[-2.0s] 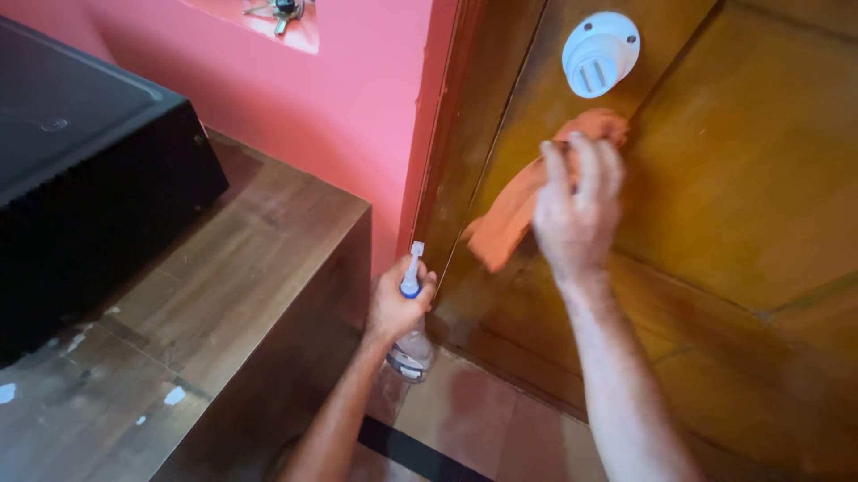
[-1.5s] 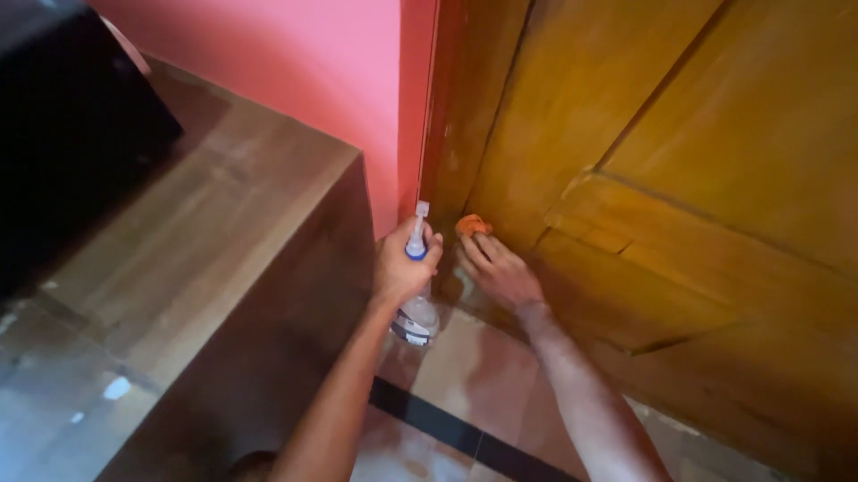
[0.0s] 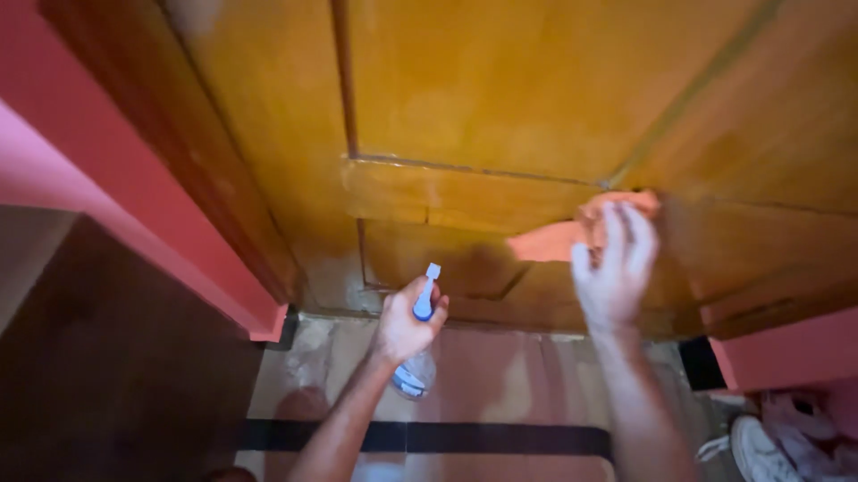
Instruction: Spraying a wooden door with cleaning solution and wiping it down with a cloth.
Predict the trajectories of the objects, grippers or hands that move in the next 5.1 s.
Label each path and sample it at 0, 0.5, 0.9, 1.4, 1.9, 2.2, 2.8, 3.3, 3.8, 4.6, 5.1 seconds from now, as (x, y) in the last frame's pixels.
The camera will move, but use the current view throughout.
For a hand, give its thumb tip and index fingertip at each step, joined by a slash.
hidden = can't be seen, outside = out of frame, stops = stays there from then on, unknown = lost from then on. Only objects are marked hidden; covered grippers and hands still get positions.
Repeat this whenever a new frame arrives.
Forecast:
clear spray bottle: (416, 361) (393, 378) (376, 390) (354, 381) (337, 373) (323, 372) (337, 367) (354, 352) (319, 298) (202, 225) (44, 151)
orange cloth: (590, 228) (524, 270) (509, 288) (513, 267) (412, 231) (376, 252) (480, 291) (550, 216) (383, 124) outside outside
left hand: (445, 300)/(433, 300) (424, 319)/(411, 320) (411, 326)/(400, 324) (384, 313)/(372, 314) (359, 298)/(347, 301) (347, 297)/(335, 300) (361, 291)/(347, 297) (385, 274)/(372, 278) (346, 211)/(333, 218) (245, 80)/(221, 94) outside
right hand: (583, 239)/(610, 209) (511, 285)/(516, 266) (499, 313)/(494, 285) (517, 265)/(536, 261) (394, 238)/(414, 229) (355, 275)/(351, 250) (481, 306)/(473, 277) (537, 223)/(574, 211) (382, 156)/(385, 101) outside outside

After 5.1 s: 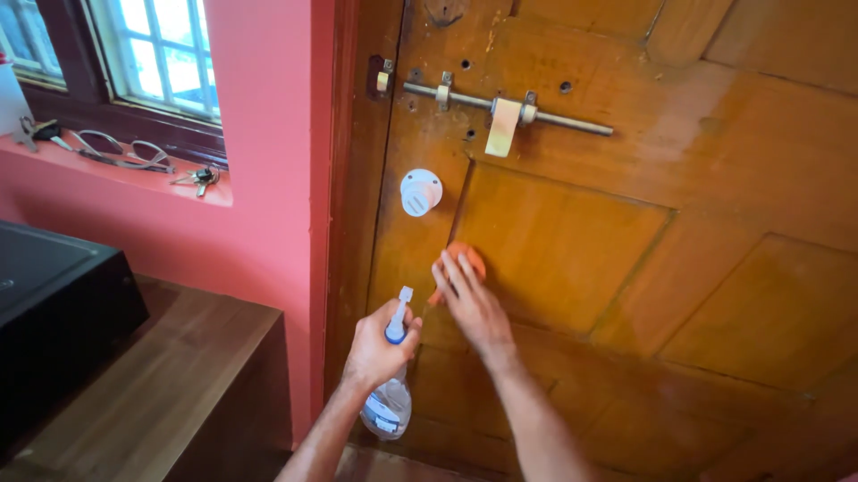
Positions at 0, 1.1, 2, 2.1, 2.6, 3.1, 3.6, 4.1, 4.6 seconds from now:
clear spray bottle: (387, 399) (445, 373) (417, 397) (416, 397) (403, 395) (387, 400) (387, 405) (458, 406) (481, 428)
orange cloth: (463, 262) (632, 280) (545, 326) (538, 332) (513, 286) (487, 221) (482, 307) (701, 281) (685, 364)
left hand: (420, 321)/(407, 325) (483, 295)/(472, 298) (450, 317)/(440, 321) (449, 319)/(439, 323) (432, 313)/(422, 319) (418, 319)/(407, 326) (424, 331)/(413, 335) (497, 336)/(485, 337) (525, 364)/(514, 365)
right hand: (460, 293)/(438, 262) (617, 300)/(618, 274) (554, 316)/(556, 299) (544, 323)/(543, 306) (513, 290)/(507, 277) (484, 230)/(485, 208) (478, 333)/(469, 308) (694, 284)/(700, 271) (655, 368)/(685, 350)

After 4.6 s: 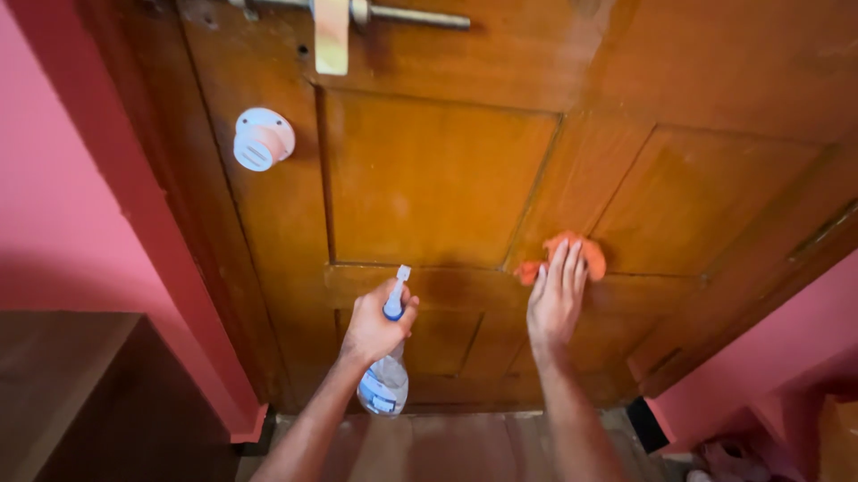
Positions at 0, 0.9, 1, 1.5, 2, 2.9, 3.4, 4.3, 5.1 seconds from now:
clear spray bottle: (383, 379) outside outside outside outside outside (345, 468) outside hidden
orange cloth: (567, 254) (476, 391) (449, 396) (507, 406) (345, 429) (414, 412) (486, 343) outside outside
left hand: (416, 300)/(405, 305) (391, 411)/(381, 414) (387, 420)/(378, 427) (371, 444)/(365, 449) (333, 459)/(328, 462) (343, 445)/(335, 452) (350, 396)/(343, 398) outside outside
right hand: (543, 266)/(565, 241) (472, 384)/(483, 390) (448, 392)/(459, 395) (466, 409)/(476, 407) (498, 428)/(508, 425) (408, 408)/(423, 405) (485, 333)/(497, 335) outside outside

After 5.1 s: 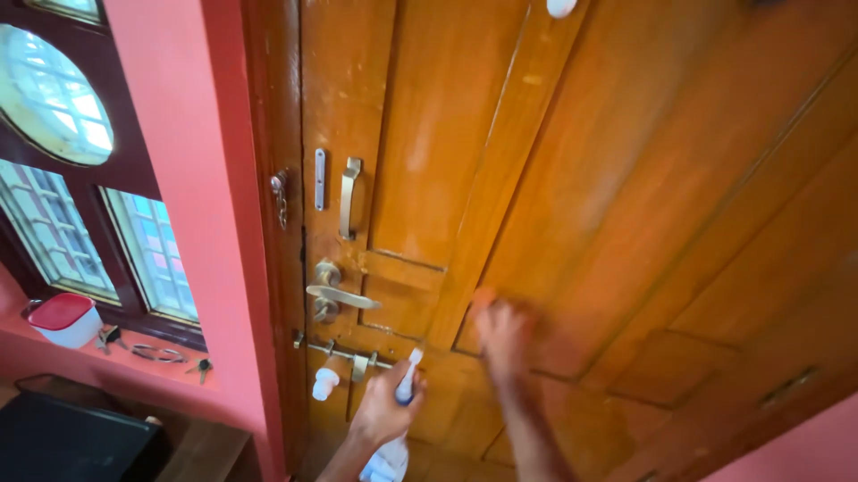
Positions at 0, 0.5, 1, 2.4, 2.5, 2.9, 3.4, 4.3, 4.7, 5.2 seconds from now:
clear spray bottle: (387, 453) (386, 342) (389, 314) (458, 327) (451, 340) (438, 366) (462, 371) (506, 380) (501, 366) (479, 336)
orange cloth: (493, 307) (594, 161) (529, 239) (600, 324) (586, 328) (496, 307) (565, 338) (563, 342) (528, 358) (546, 312)
left hand: (423, 385)/(413, 384) (400, 339)/(392, 335) (427, 266)/(417, 262) (490, 266)/(481, 265) (481, 282)/(473, 280) (464, 311)/(456, 308) (488, 317)/(480, 313) (547, 350)/(546, 345) (539, 314)/(532, 323) (542, 269)/(534, 275)
right hand: (492, 323)/(489, 307) (578, 181)/(575, 160) (528, 270)/(511, 234) (583, 335)/(590, 315) (570, 336)/(578, 320) (494, 319)/(496, 305) (565, 346)/(568, 338) (597, 310)/(589, 304) (550, 360)/(534, 352) (575, 285)/(573, 285)

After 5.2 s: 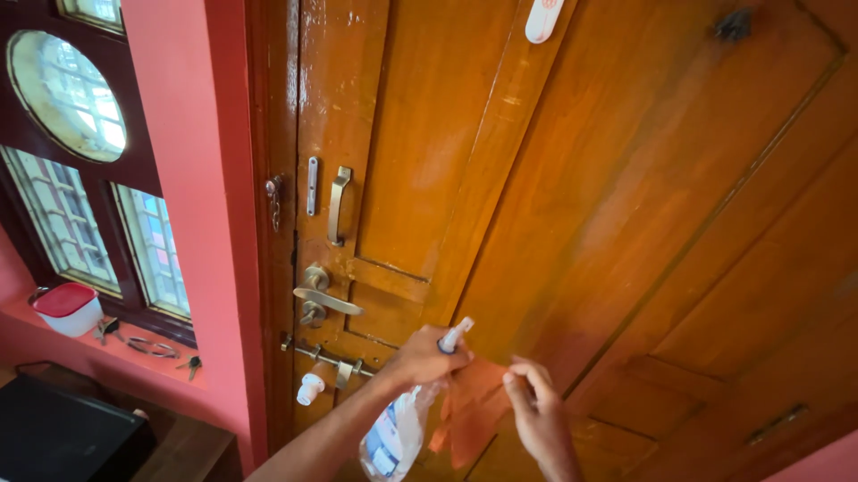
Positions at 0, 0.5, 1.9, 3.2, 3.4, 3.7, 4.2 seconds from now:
clear spray bottle: (395, 431) (416, 417) (429, 416) (384, 290) (375, 294) (378, 304) (362, 325)
orange cloth: (475, 404) (514, 366) (485, 385) (518, 215) (722, 114) (527, 191) (666, 148)
left hand: (469, 356)/(462, 362) (464, 330)/(456, 346) (493, 365)/(490, 364) (437, 189)/(428, 200) (430, 194)/(422, 205) (425, 207)/(417, 217) (407, 228)/(400, 237)
right hand: (510, 374)/(509, 372) (549, 338)/(553, 341) (513, 376)/(490, 365) (539, 234)/(522, 196) (676, 157)/(689, 109) (552, 213)/(552, 182) (664, 183)/(678, 136)

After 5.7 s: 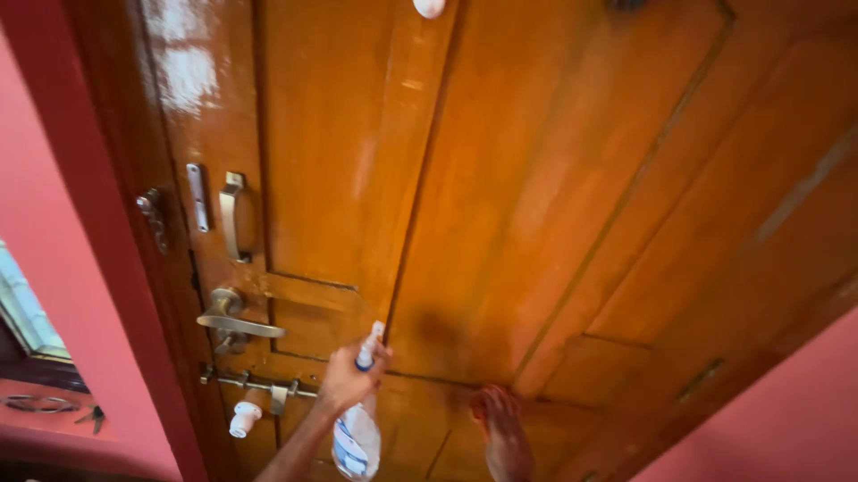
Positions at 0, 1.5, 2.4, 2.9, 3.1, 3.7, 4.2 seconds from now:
clear spray bottle: (357, 432) outside outside outside outside outside outside
orange cloth: (491, 403) (286, 303) (264, 350) (267, 349) (268, 353) (233, 379) (183, 398)
wooden panelled door: (483, 261) (483, 261) (483, 261) (483, 261) (420, 239) (404, 265) (391, 274)
left hand: (385, 356)/(383, 356) (214, 390)/(204, 400) (161, 413)/(153, 429) (161, 396)/(153, 411) (161, 392)/(153, 406) (125, 405)/(118, 418) (63, 455)/(56, 413)
right hand: (486, 426)/(489, 401) (294, 321)/(278, 298) (267, 352)/(273, 342) (268, 349)/(276, 338) (271, 353)/(278, 344) (240, 373)/(242, 360) (194, 394)/(200, 386)

